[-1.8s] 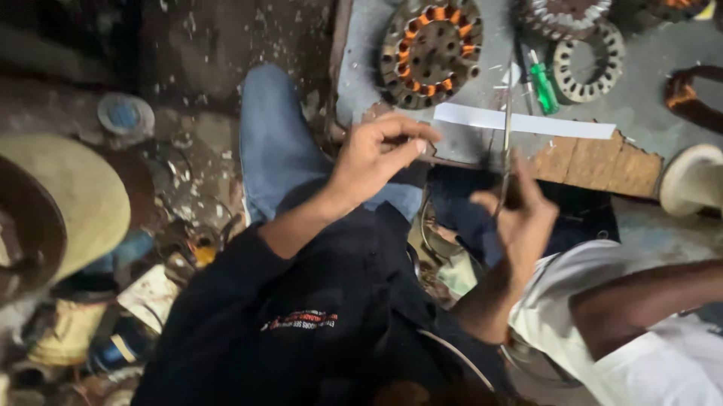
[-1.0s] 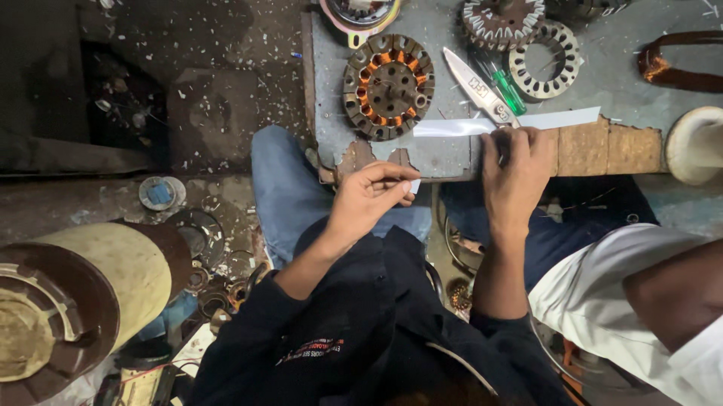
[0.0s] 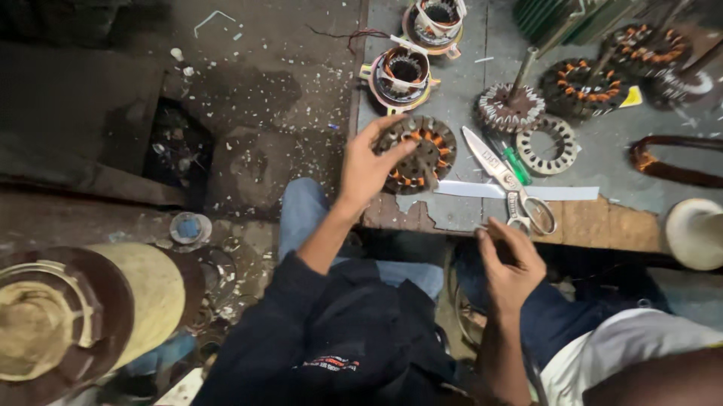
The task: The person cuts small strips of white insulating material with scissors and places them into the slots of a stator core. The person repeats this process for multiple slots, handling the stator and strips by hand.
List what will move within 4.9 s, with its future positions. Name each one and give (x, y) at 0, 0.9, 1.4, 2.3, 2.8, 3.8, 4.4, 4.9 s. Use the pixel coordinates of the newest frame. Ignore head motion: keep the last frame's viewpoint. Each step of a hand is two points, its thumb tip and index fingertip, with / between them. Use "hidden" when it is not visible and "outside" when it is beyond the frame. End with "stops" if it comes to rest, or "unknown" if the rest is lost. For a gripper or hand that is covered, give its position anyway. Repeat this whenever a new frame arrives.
copper-wound stator with shaft: (416, 155) (417, 205) (416, 205) (418, 207) (415, 202) (410, 226) (406, 191) (401, 186)
small white insulation piece: (480, 230) (435, 215) (429, 213) (426, 213) (425, 211) hidden hidden hidden
left hand: (414, 145)/(404, 117) (417, 221)/(426, 189) (415, 215)/(424, 190) (414, 220)/(424, 192) (414, 221)/(422, 187) (415, 247)/(416, 221) (404, 210)/(403, 171) (404, 200)/(404, 176)
right hand: (482, 232)/(495, 220) (444, 221)/(442, 212) (432, 224)/(429, 214) (435, 223)/(425, 208) (430, 213)/(454, 198) (421, 232)/(433, 225) (429, 194)/(437, 194) (424, 196)/(423, 191)

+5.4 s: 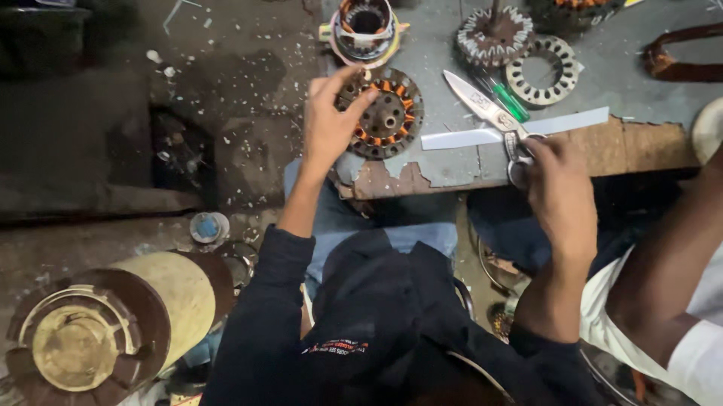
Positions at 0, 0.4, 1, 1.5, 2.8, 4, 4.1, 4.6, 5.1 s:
copper-wound stator with shaft: (382, 112) (386, 111) (386, 111) (386, 111) (386, 111) (386, 111) (386, 111) (385, 121) (394, 149)
large steel scissors: (506, 124) (512, 117) (586, 227) (458, 234) (449, 222) (489, 129) stops
long white insulation strip: (516, 132) (513, 131) (519, 147) (512, 153) (497, 142) (504, 141) stops
small white insulation piece: hidden hidden hidden hidden hidden hidden (461, 186) (470, 178) (417, 160)
left hand: (371, 94)/(353, 66) (429, 203)/(430, 148) (451, 182)/(451, 164) (443, 177)/(442, 157) (433, 167)/(424, 137) (390, 152)/(371, 130) (352, 98)/(325, 78) (386, 117)/(374, 93) (394, 169)/(391, 133)
right hand: (535, 171)/(527, 137) (532, 165)/(540, 118) (519, 268)/(557, 235) (445, 278)/(455, 228) (429, 260)/(449, 218) (457, 194)/(458, 188) (465, 187)/(466, 180) (469, 180)/(477, 165) (428, 172)/(420, 163)

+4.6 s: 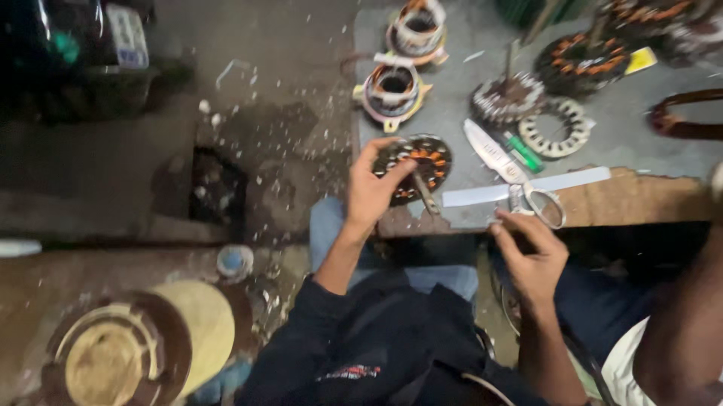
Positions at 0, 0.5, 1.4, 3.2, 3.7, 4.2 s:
copper-wound stator with shaft: (412, 168) (421, 193) (420, 192) (382, 190) (405, 203) (400, 190)
small white insulation piece: (495, 223) (443, 204) (437, 202) hidden hidden hidden
left hand: (413, 164)/(403, 143) (420, 212)/(417, 178) (427, 208)/(429, 184) (360, 194)/(364, 171) (383, 218)/(391, 194) (400, 206)/(403, 179)
right hand: (494, 225)/(501, 210) (453, 215)/(445, 207) (443, 212)/(437, 202) (367, 219)/(381, 202) (427, 228)/(430, 209) (418, 203)/(434, 174)

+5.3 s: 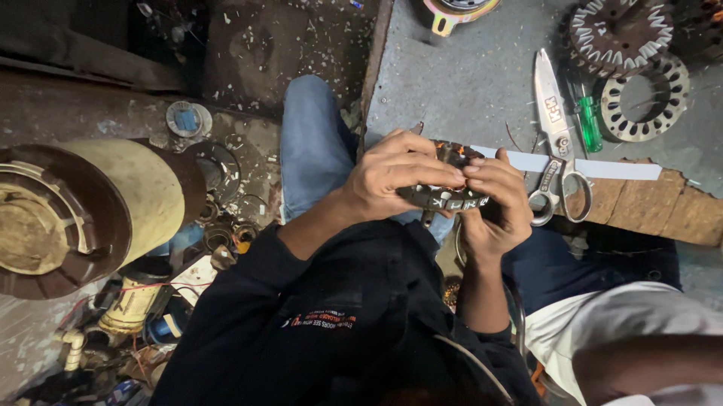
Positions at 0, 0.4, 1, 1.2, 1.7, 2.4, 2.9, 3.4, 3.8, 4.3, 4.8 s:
copper-wound stator with shaft: (445, 180) (451, 175) (455, 167) (445, 141) (440, 137) (438, 149) (464, 142) (469, 143) stops
small white insulation piece: hidden hidden (461, 181) (489, 206) hidden hidden hidden hidden hidden hidden hidden
black-handled screwdriver: (573, 111) (573, 111) (573, 111) (573, 111) (573, 111) (573, 111) (573, 104) (573, 98) (572, 98) (578, 105) (614, 191)
left hand: (446, 210)/(455, 179) (449, 207)/(458, 169) (452, 194)/(463, 152) (449, 170)/(456, 128) (441, 158)/(438, 118) (436, 226)/(449, 108) (449, 165)/(473, 122) (460, 164)/(477, 119) (473, 167)/(484, 118) (476, 170)/(488, 121) (484, 169)/(492, 128)
right hand: (455, 190)/(476, 180) (447, 195)/(480, 198) (455, 179)/(477, 184) (486, 214)/(495, 210) (442, 238)/(475, 211) (407, 197)/(452, 149) (518, 157)/(546, 120) (584, 134)/(597, 129) (576, 131)/(590, 125) (597, 127)/(608, 127) (563, 169)/(627, 163)

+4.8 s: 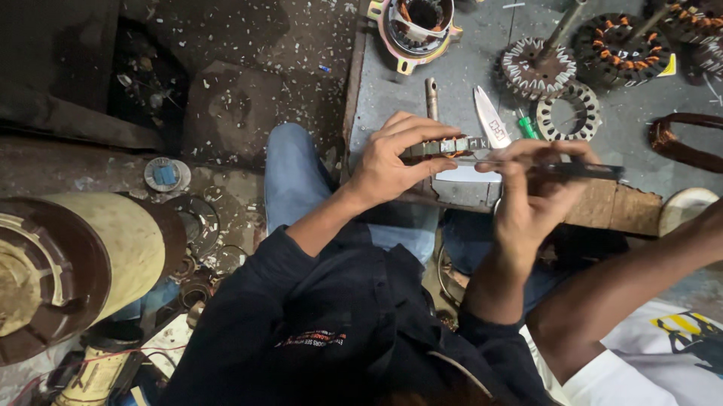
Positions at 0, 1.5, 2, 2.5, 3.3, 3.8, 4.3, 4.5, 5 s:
small white insulation piece: hidden hidden hidden hidden hidden (505, 257) (469, 173) (468, 171) (461, 166)
black-handled screwdriver: (554, 169) (547, 166) (535, 156) (500, 195) (518, 132) stops
right hand: (513, 158)/(558, 147) (515, 151)/(550, 155) (498, 150)/(537, 150) (476, 170)/(488, 186) (520, 294)/(536, 294) (505, 263)/(517, 263) (475, 175)/(483, 175) (468, 174)/(471, 173) (466, 167)/(470, 164)

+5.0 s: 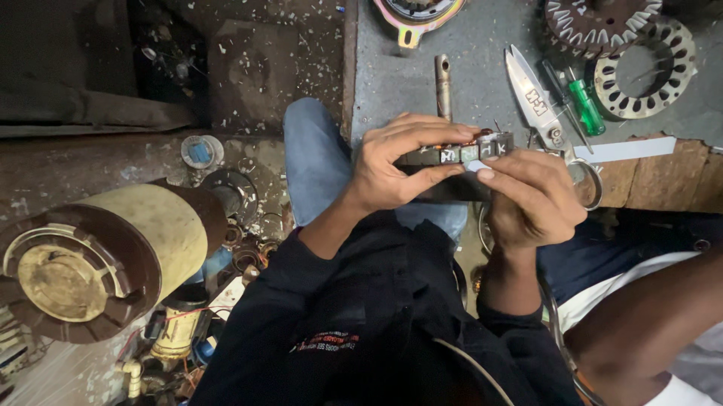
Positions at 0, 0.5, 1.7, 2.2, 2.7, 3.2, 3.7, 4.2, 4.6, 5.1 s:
small white insulation piece: (476, 166) (478, 164) (474, 166) (481, 171) (487, 176) (493, 180) (496, 168) (468, 167) stops
right hand: (483, 165)/(487, 165) (480, 169)/(476, 163) (479, 179)/(470, 166) (481, 183)/(468, 162) (486, 175)/(477, 158) (502, 182)/(512, 180) (496, 168)/(516, 161) (476, 166)/(476, 169) (481, 169)/(478, 162) (470, 172)/(462, 167)

